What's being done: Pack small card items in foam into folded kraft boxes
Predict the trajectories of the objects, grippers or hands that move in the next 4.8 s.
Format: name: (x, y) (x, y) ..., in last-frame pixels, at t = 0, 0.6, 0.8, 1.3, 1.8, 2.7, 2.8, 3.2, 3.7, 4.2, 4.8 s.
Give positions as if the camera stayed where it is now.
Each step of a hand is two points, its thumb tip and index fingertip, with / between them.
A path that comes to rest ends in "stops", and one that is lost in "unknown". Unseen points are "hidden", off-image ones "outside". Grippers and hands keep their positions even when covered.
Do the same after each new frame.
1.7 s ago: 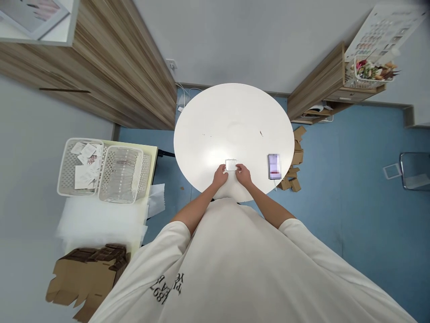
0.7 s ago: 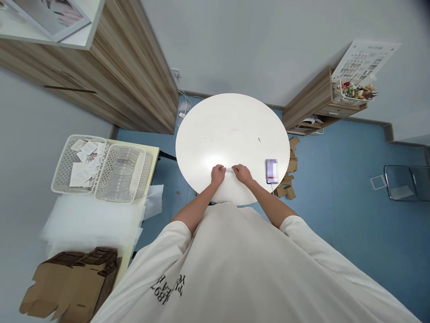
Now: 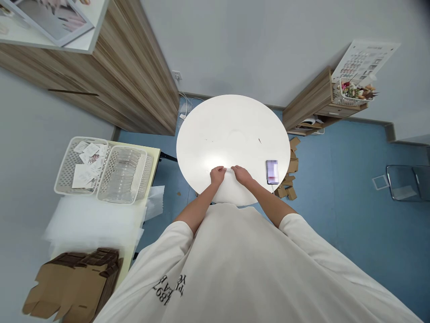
left hand: (225, 169)/(225, 168) (225, 174)/(225, 171) (223, 178)/(222, 173) (224, 184)/(226, 177) (222, 183)/(222, 175) (203, 183)/(202, 176) (201, 183)/(200, 176) (178, 183)/(178, 176) (117, 182)/(119, 174) (82, 171)/(82, 167) (88, 162)/(82, 159)
right hand: (236, 173)/(231, 171) (236, 173)/(232, 168) (239, 170)/(237, 163) (236, 181)/(232, 176) (231, 184)/(229, 175) (224, 178)/(220, 172) (221, 178)/(217, 173) (194, 179)/(190, 174) (137, 177)/(133, 174) (100, 171)/(96, 169) (100, 166)/(98, 165)

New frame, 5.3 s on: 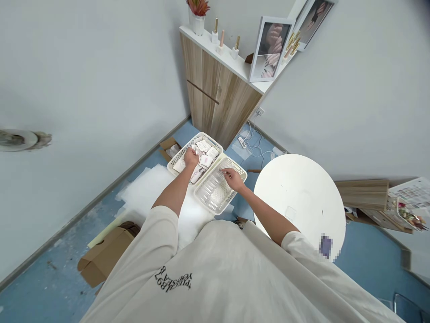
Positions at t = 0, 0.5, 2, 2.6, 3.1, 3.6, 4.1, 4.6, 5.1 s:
small card of press-on nails: (196, 151) (194, 154) (315, 236) (309, 233) (308, 229) (308, 229) (308, 229) (308, 229) (297, 221)
left hand: (197, 156)/(195, 153) (195, 155)/(194, 152) (286, 219)/(287, 216) (289, 230)/(287, 223) (288, 216)/(287, 210) (292, 214)/(289, 206) (291, 219)/(291, 213) (286, 231)/(291, 226) (277, 231)/(285, 223)
right hand: (226, 174)/(220, 171) (222, 178)/(217, 174) (302, 231)/(299, 230) (295, 232)/(292, 227) (302, 225)/(298, 220) (310, 219)/(301, 216) (311, 224)/(300, 219) (292, 235)/(291, 225) (286, 237)/(288, 224)

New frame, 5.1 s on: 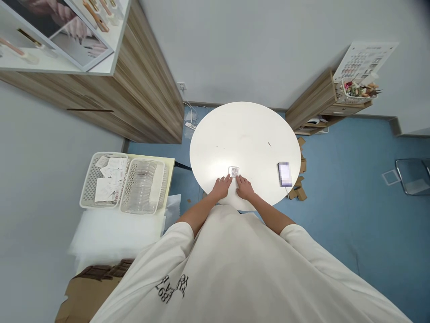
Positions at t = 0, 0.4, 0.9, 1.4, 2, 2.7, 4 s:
small clear hinged plastic case: (234, 171) (212, 166) (208, 163) stops
small card of press-on nails: (234, 171) (211, 166) (207, 163) stops
left hand: (226, 190)/(232, 178) (207, 184)/(211, 171) (202, 182)/(206, 168) (204, 197)/(207, 180) (207, 225)/(205, 209) (163, 251)/(161, 237) (143, 261)/(147, 249)
right hand: (238, 189)/(237, 176) (217, 185)/(216, 171) (212, 183)/(212, 167) (215, 195)/(219, 179) (220, 217)/(219, 205) (180, 243)/(179, 231) (148, 249)/(149, 240)

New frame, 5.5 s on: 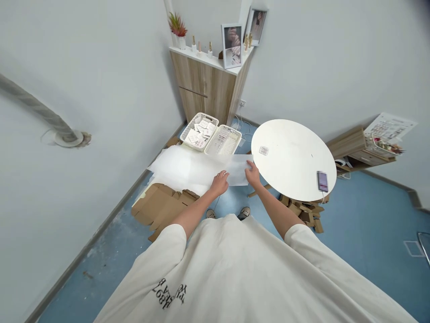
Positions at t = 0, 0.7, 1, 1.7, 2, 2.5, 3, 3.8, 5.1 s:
small clear hinged plastic case: (263, 151) (263, 151) (263, 151) (263, 151) (263, 151) (263, 151) (263, 151) (265, 150) (284, 160)
small card of press-on nails: (263, 151) (263, 151) (263, 151) (263, 151) (263, 151) (263, 151) (263, 151) (265, 150) (284, 160)
white foam wrapping sheet: (222, 170) (257, 165) (266, 167) (269, 165) (271, 164) (280, 159) (281, 158) (280, 162) (280, 162)
left hand: (226, 182)/(229, 175) (261, 173)/(262, 166) (272, 173)/(271, 167) (274, 172)/(275, 167) (278, 162)/(281, 158) (279, 158)/(285, 154) (269, 156)/(271, 153) (263, 150)/(267, 148) (283, 161)/(287, 157)
right hand: (247, 170)/(247, 161) (286, 165)/(285, 159) unknown

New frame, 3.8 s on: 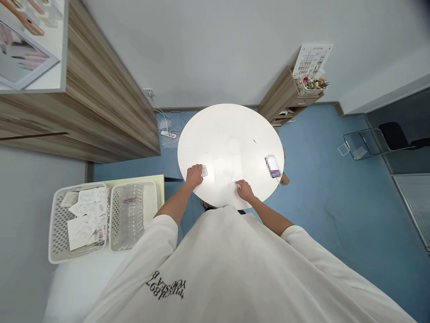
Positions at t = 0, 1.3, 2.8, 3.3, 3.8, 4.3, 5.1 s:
small clear hinged plastic case: (202, 170) (229, 167) hidden hidden hidden hidden hidden
small card of press-on nails: (203, 170) (229, 167) hidden hidden hidden hidden hidden
left hand: (199, 177)/(203, 169) (228, 174)/(230, 166) (229, 180)/(234, 177) (226, 176)/(230, 170) (228, 181)/(229, 174) (231, 183)/(230, 179) (226, 177)/(229, 166)
right hand: (240, 188)/(236, 183) (241, 184)/(236, 184) (237, 168)/(237, 170) (237, 167)/(236, 164) (236, 181)/(232, 176) (237, 182)/(234, 180) (233, 168)/(230, 167)

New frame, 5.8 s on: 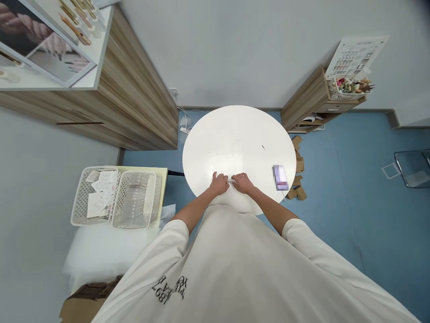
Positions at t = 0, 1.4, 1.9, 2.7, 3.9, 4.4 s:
left hand: (227, 183)/(229, 179) (225, 189)/(231, 180) (222, 188)/(230, 181) (217, 178)/(212, 175) (226, 179)/(230, 174) (226, 183)/(232, 174)
right hand: (234, 182)/(232, 180) (237, 177)/(240, 176) (232, 178)/(230, 177) (230, 180)/(228, 173) (236, 184)/(229, 177) (236, 186)/(229, 178)

